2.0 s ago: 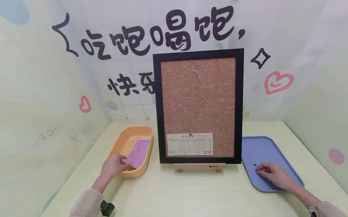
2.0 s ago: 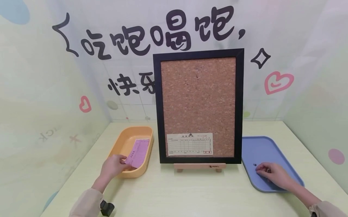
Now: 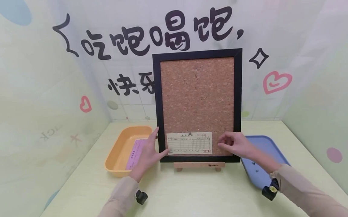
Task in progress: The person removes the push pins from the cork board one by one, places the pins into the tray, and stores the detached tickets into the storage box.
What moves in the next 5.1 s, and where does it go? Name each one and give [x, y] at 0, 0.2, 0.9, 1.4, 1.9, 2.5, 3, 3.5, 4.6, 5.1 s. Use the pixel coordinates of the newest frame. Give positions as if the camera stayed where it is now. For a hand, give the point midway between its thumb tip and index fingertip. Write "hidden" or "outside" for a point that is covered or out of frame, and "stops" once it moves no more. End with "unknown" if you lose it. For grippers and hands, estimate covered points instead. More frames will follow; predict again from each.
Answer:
right hand: [213, 144] [205, 143] [186, 136] [187, 134] [186, 134] [187, 134] [187, 136] [185, 135] [187, 135] [191, 136]

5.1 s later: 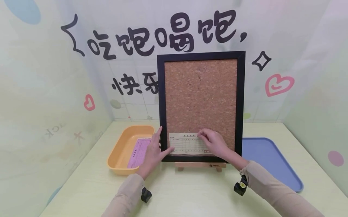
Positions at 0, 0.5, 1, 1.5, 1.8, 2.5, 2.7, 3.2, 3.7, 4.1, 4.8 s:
cream paper ticket: [191, 143] [191, 143] [191, 143] [191, 143] [191, 143] [191, 143] [190, 143] [182, 134] [157, 131] [140, 134] [134, 141]
small dark push pin: hidden hidden hidden hidden hidden hidden hidden hidden hidden [248, 143] [258, 158]
left hand: [163, 137] [162, 133] [166, 132] [169, 135] [169, 137] [169, 136] [167, 136] [156, 131] [131, 134] [114, 140] [112, 149]
right hand: [193, 136] [194, 137] [194, 137] [194, 137] [194, 136] [195, 135] [196, 136] [209, 138] [230, 140] [242, 144] [252, 158]

